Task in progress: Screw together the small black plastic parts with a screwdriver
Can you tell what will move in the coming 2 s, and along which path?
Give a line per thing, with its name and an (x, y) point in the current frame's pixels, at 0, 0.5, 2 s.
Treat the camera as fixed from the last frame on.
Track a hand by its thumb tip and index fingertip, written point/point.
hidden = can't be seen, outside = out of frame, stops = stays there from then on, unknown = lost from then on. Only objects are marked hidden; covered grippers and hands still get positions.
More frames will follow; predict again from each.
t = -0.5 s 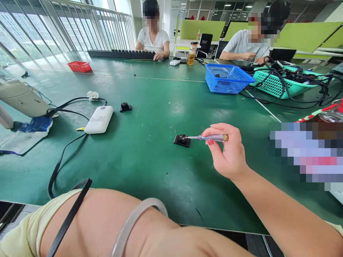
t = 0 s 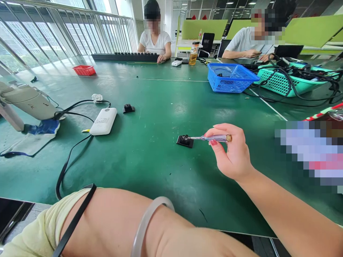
white tissue: hidden (292, 251) (168, 156)

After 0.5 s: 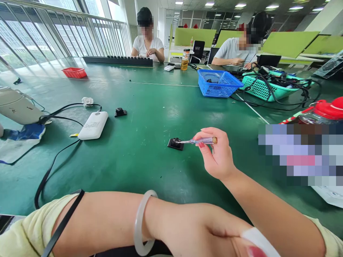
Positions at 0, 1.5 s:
white tissue: (260, 243) (159, 160)
left hand: outside (174, 149)/(173, 138)

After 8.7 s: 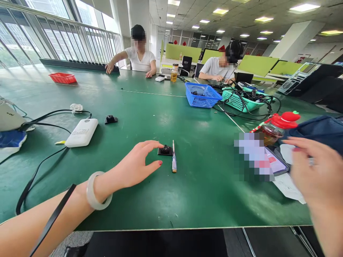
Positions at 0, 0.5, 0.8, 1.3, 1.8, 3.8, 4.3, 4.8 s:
clear-handled screwdriver: (174, 158) (173, 149) (172, 149) (182, 144) (184, 143) (182, 145) (183, 146) (182, 142)
left hand: (160, 161)/(162, 148) (162, 158)/(163, 146) (163, 155)/(162, 149) (166, 157)/(163, 148) (165, 154)/(166, 149) unknown

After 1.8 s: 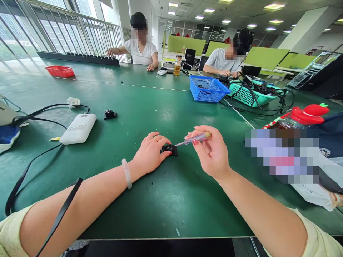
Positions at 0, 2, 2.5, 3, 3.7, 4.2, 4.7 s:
right hand: (194, 141)/(194, 131) (193, 141)/(195, 131) (187, 145)/(192, 133) (193, 137)/(197, 128) (192, 144)/(193, 134) (199, 139)/(200, 131) (203, 133)/(205, 127)

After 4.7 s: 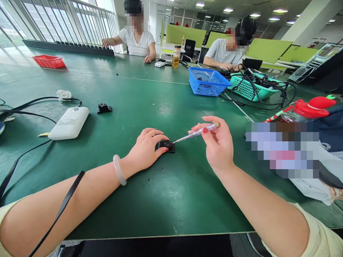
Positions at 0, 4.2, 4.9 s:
left hand: (166, 148)/(167, 141) (173, 211)/(193, 202) (167, 146)/(169, 141)

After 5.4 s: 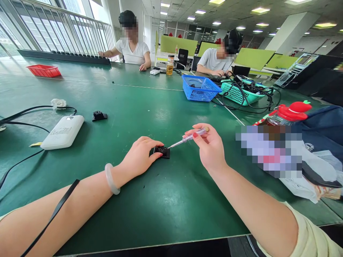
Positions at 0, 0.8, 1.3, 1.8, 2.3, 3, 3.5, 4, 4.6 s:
clear-handled screwdriver: (189, 138) (189, 138) (187, 138) (186, 138) (183, 139) (183, 139) (186, 142) (186, 141) (182, 143)
small black insert with metal contacts: (162, 149) (162, 150) (162, 150) (162, 150) (162, 150) (164, 151) (169, 156) (179, 163) (179, 163)
right hand: (193, 131)/(194, 129) (195, 130)/(196, 129) (189, 132)/(191, 134) (188, 131)/(191, 131) (186, 129)/(189, 134) (188, 129)/(191, 134) (192, 129)/(193, 132) (191, 134)/(193, 128) (180, 144)/(178, 142)

